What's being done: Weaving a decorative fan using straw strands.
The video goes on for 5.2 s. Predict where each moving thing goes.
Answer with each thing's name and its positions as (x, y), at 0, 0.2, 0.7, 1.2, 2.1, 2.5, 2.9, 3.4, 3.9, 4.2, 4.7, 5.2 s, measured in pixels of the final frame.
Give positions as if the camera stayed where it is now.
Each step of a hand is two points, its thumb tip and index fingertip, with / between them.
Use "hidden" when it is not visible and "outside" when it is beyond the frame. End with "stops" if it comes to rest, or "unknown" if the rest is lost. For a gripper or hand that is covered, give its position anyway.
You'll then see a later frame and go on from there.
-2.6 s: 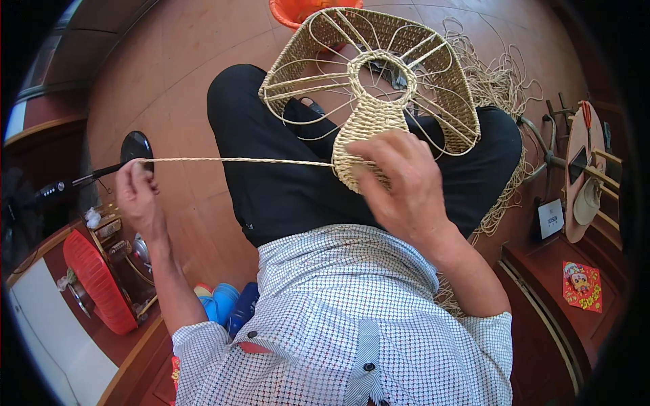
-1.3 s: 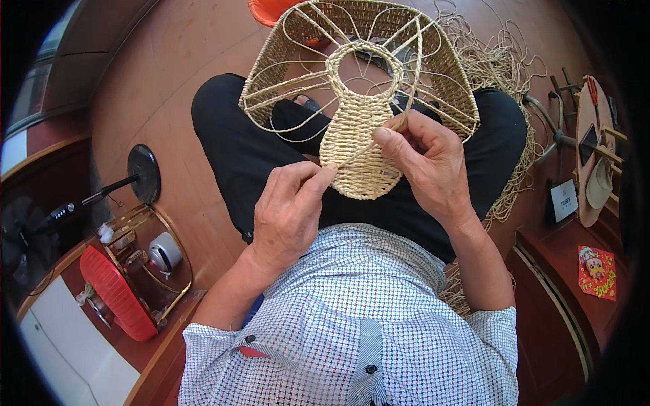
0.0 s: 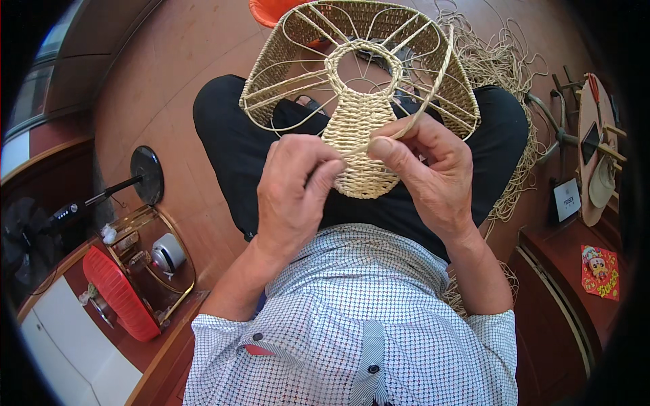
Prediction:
twisted straw strand: (414, 120) (271, 108) (225, 178) (296, 171) (307, 172) (317, 171) (285, 176) (244, 185) (251, 189) (244, 184) (255, 188) (254, 188)
left hand: (328, 158)/(328, 152) (268, 132)/(280, 131) (205, 135)/(208, 111) (280, 174)/(284, 165) (292, 178)/(291, 172) (305, 181)/(310, 172) (311, 181)/(329, 164) (315, 182)/(336, 165) (326, 170)/(335, 161) (320, 167)/(330, 150) (330, 170)/(336, 158) (335, 166)/(340, 156)
right hand: (383, 142)/(381, 137) (427, 152)/(427, 139) (360, 179)/(354, 149) (354, 177)/(352, 148) (353, 178)/(348, 152) (353, 178)/(349, 152) (352, 178)/(349, 152) (352, 179)/(348, 155) (352, 179)/(349, 155) (351, 180)/(344, 150) (355, 184)/(350, 160) (355, 181)/(365, 148)

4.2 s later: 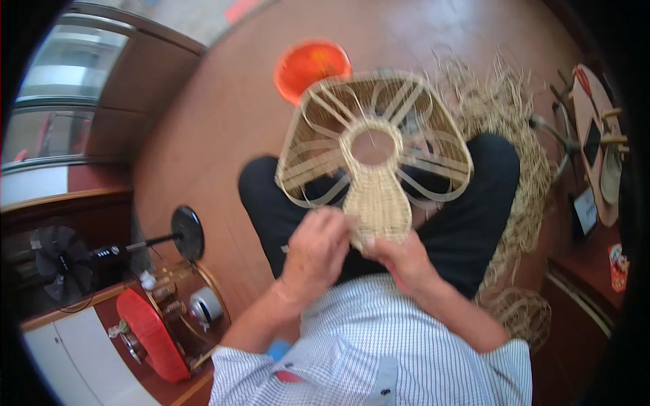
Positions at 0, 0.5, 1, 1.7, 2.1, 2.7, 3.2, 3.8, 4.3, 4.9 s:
twisted straw strand: (285, 249) (294, 252) (294, 251) (299, 250) (302, 250) (295, 248) (292, 249) (334, 241) (383, 230) hidden
left hand: (346, 233)/(353, 220) (355, 235)/(359, 226) (359, 232)/(361, 224) (369, 239)/(370, 231) (376, 239)/(371, 232) (369, 229)/(366, 224) (362, 243)/(370, 233) (366, 239)/(367, 230) (382, 237)/(381, 230) (368, 237)/(373, 230)
right hand: (373, 242)/(366, 217) (376, 245)/(372, 226) (376, 243)/(383, 215) stops

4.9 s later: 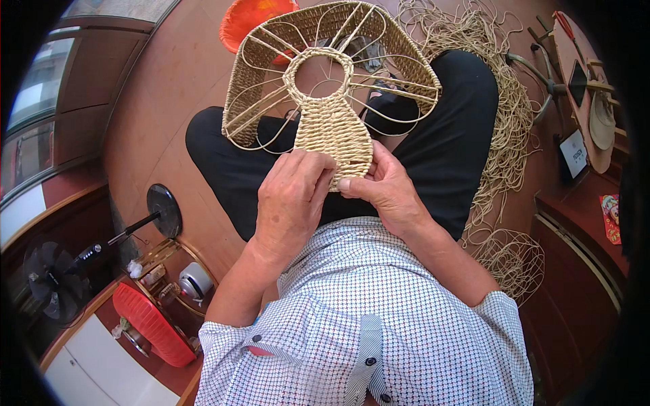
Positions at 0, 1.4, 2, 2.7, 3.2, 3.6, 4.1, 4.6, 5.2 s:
twisted straw strand: hidden hidden (270, 172) (275, 177) (382, 154) (388, 153) (444, 150) (453, 141) (453, 151)
left hand: (326, 172)/(328, 163) (335, 169)/(339, 154) (347, 168)/(347, 157) (385, 177)/(389, 159) (287, 178)/(288, 163) (279, 167)/(289, 165) (292, 162)/(297, 160) (297, 166)/(316, 173) (303, 172)/(315, 171)
right hand: (344, 182)/(345, 142) (370, 151)/(366, 139) (379, 171)/(366, 151) (379, 173)/(368, 151) (392, 149)/(374, 127) (429, 123)/(406, 119) (508, 124)/(495, 113) (431, 162)/(424, 138) (396, 159)/(393, 145)

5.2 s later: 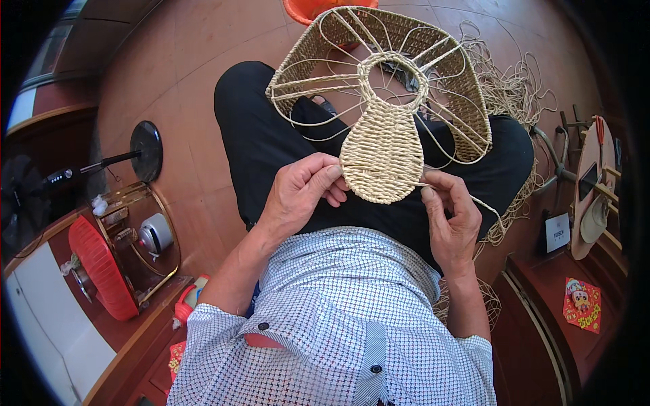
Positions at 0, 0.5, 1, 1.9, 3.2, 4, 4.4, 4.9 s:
twisted straw strand: (481, 203) (478, 196) (476, 188) (469, 182) (461, 169) stops
left hand: (336, 168)/(346, 170) (341, 177)/(338, 164) (345, 178)/(341, 169) (345, 175)/(342, 170) (334, 166)/(339, 160) (347, 166)/(355, 181) (336, 155)/(348, 177) (348, 159)/(344, 181)
right hand: (428, 189)/(430, 176) (425, 195)/(427, 188) (424, 198)/(425, 197) (413, 197)/(415, 195) (414, 194)/(418, 197) (424, 188)/(421, 186) stops

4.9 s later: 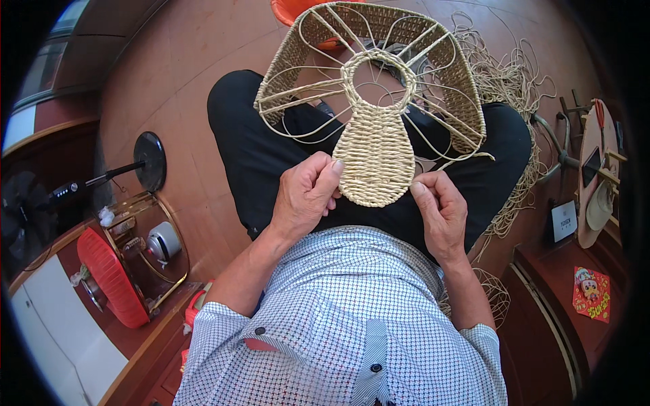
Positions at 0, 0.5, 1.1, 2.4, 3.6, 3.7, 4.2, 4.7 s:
twisted straw strand: (452, 161) (451, 159) (411, 161) hidden hidden hidden hidden hidden
left hand: (339, 160)/(338, 183) (348, 159)/(358, 168) (341, 158)/(350, 167) (344, 165)/(336, 161) (347, 173)/(360, 160) (333, 156)/(343, 146) (365, 182)/(370, 173) (376, 186)/(379, 180)
right hand: (418, 184)/(415, 186) (416, 182)/(413, 184) (404, 179)/(394, 178) (404, 183)/(401, 178) (391, 177)/(395, 160) (390, 177)/(396, 160) (391, 180)/(398, 156) (389, 189)/(388, 148)

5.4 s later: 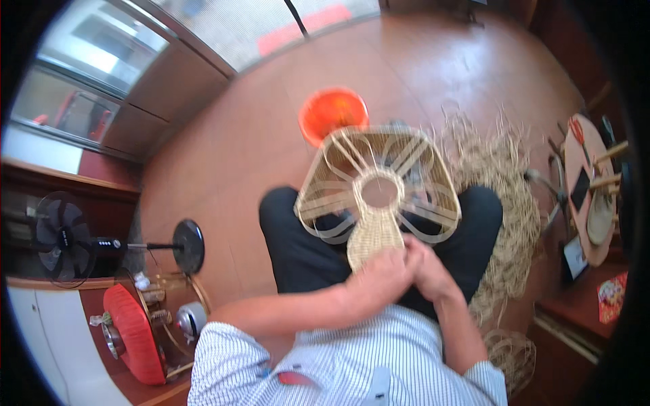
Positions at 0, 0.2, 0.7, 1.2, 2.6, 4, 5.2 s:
woven straw and wire frame: (379, 210) (372, 202) (376, 206) (378, 205) (418, 191) (381, 207) (378, 206)
twisted straw strand: hidden (396, 247) (368, 261) (362, 251) hidden (336, 235) (336, 235)
orange-handled scissors: hidden hidden hidden hidden (349, 267) (339, 294) (286, 259)
left hand: (400, 273)/(407, 258) (400, 261)/(405, 242) (344, 263)/(337, 263) (344, 249)/(336, 250) (344, 275)/(342, 273) (329, 314)/(324, 305) (309, 262)/(307, 267)
right hand: (392, 266)/(391, 239) (393, 262)/(388, 233) (391, 268)/(388, 234) (386, 254)/(383, 233) (433, 247)/(436, 230) (388, 257)/(386, 233) (384, 258)/(381, 233)

